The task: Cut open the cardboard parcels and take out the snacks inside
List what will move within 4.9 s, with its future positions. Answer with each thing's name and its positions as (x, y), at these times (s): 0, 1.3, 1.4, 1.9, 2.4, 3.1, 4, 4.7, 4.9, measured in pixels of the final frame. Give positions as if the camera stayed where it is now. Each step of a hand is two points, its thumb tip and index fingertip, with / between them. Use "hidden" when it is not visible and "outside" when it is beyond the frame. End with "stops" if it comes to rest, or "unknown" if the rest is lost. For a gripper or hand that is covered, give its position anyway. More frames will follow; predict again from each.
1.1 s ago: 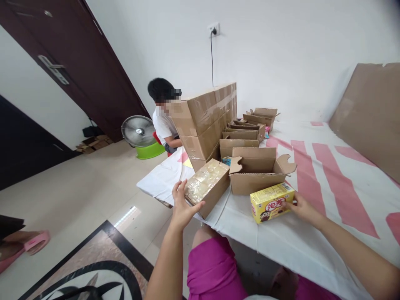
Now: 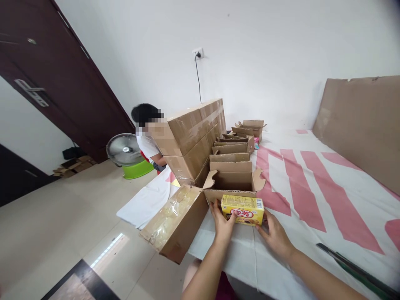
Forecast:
yellow snack box: (242, 209) (224, 186) stops
empty open cardboard box: (233, 182) (227, 168) stops
taped cardboard parcel: (177, 222) (177, 222) (177, 222) (177, 222) (182, 220) (259, 223) (274, 228) (273, 232) (272, 232)
green utility knife: (359, 273) (359, 273) (359, 273) (359, 273) (359, 273) (359, 273) (308, 203) (280, 205) (289, 205)
left hand: (234, 210)/(217, 200) (229, 196)/(223, 188) (229, 196)/(223, 188) (238, 216)/(231, 198) (176, 243)/(150, 227) (238, 246)/(222, 200) (244, 261)/(233, 208) stops

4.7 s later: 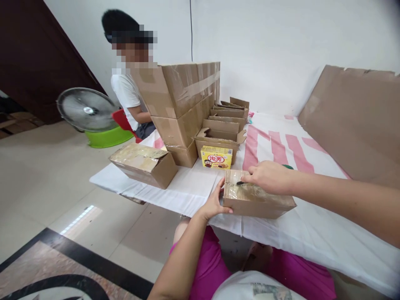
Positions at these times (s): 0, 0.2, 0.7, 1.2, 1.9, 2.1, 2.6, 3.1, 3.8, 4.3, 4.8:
taped cardboard parcel: (258, 195) (257, 195) (257, 193) (258, 195) (277, 195) (262, 195) (245, 194) (247, 196) (247, 198) (243, 198) (242, 198)
green utility knife: (266, 175) (274, 175) (304, 169) (313, 184) (329, 218) (334, 229) stops
small blue-edged label: hidden hidden hidden hidden hidden hidden hidden hidden hidden (388, 240) outside
left hand: (233, 214)/(225, 176) (234, 213)/(225, 176) (234, 213)/(224, 176) (235, 212)/(225, 176) (248, 221)/(232, 177) (234, 212)/(229, 186) (230, 210)/(227, 192) (230, 209)/(225, 190) (235, 211)/(228, 189) stops
right hand: (257, 179)/(247, 181) (263, 180)/(254, 184) (289, 179)/(284, 185) (313, 185)/(303, 178) (291, 218)/(292, 213) (282, 219)/(286, 201) (295, 215)/(295, 197) (297, 215)/(294, 208) (297, 216)/(296, 213) (379, 239)/(378, 235) outside

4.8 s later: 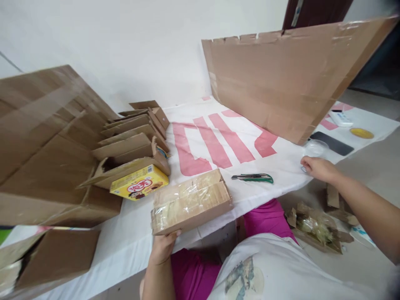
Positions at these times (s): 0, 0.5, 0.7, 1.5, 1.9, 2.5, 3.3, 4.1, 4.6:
taped cardboard parcel: (191, 203) (202, 198) (197, 201) stops
small blue-edged label: (304, 168) (294, 176) (294, 176) (294, 176) (294, 176) hidden hidden hidden hidden
left hand: (181, 228)/(171, 209) (183, 232)/(174, 206) (183, 232)/(175, 205) (179, 218)/(186, 202) (194, 200)/(201, 191) (194, 198)/(198, 193) (191, 202)/(199, 192) (196, 208)/(205, 199) (189, 209)/(195, 205)
right hand: (305, 166)/(303, 166) (241, 185)/(236, 176) (226, 193)/(221, 176) (218, 193)/(213, 185) stops

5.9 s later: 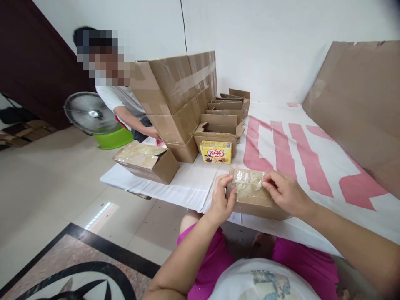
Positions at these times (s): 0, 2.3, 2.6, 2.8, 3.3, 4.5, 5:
taped cardboard parcel: (259, 193) (265, 192) (264, 191) (263, 191) (263, 189) (261, 185) (260, 180)
green utility knife: hidden (327, 204) (301, 196) (279, 198) (269, 198) (265, 191) (259, 191)
left hand: (233, 189)/(232, 177) (245, 201)/(239, 182) (247, 201)/(238, 184) (247, 201)/(238, 185) (247, 201)/(239, 187) (244, 195)/(238, 184) (244, 196)/(243, 190)
right hand: (265, 182)/(264, 187) (323, 206)/(323, 199) (307, 201)/(295, 187) (286, 205)/(269, 192) (272, 207)/(262, 193) (269, 195)/(260, 185) (263, 197)/(256, 183)

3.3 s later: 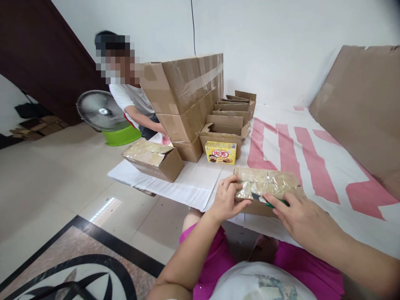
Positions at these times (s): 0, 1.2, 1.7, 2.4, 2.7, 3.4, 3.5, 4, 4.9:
taped cardboard parcel: (267, 191) (266, 187) (265, 182) (263, 186) (262, 186) (262, 187) (264, 187) (262, 188) (269, 195)
green utility knife: (274, 201) (270, 193) (265, 193) (272, 194) (274, 192) (256, 189) (248, 191) (254, 170) (367, 254)
left hand: (252, 203)/(243, 188) (248, 197)/(243, 185) (248, 198)/(247, 191) (243, 199)/(244, 195) (243, 200)/(243, 190) (243, 202)/(242, 185) (244, 203)/(242, 185) (244, 201)/(242, 184) (242, 201)/(255, 202)
right hand: (277, 209)/(266, 195) (274, 198)/(265, 187) (267, 199)/(261, 184) (268, 199)/(268, 189) (270, 195)/(275, 193) (257, 191)/(256, 188) (256, 189)/(250, 188) (255, 173)/(254, 174) (364, 253)/(365, 260)

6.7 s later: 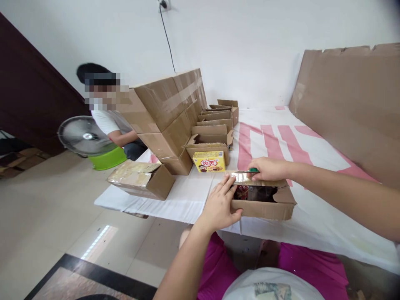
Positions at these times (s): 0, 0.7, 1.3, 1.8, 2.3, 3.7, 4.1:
taped cardboard parcel: (260, 197) (260, 198) (261, 197) (259, 195) (262, 194) (258, 192) (259, 187)
green utility knife: (254, 171) (257, 179) (263, 184) (323, 180) (356, 225) hidden hidden
left hand: (239, 211)/(240, 187) (238, 210)/(241, 187) (237, 209)/(241, 187) (238, 208)/(241, 187) (239, 208)/(242, 182) (238, 211)/(234, 167) (238, 212)/(223, 169)
right hand: (254, 179)/(250, 178) (260, 184)/(256, 184) (266, 186)/(259, 188) (308, 187)/(311, 189) (352, 233)/(354, 227) (274, 210)/(267, 172) (271, 183)/(266, 175)

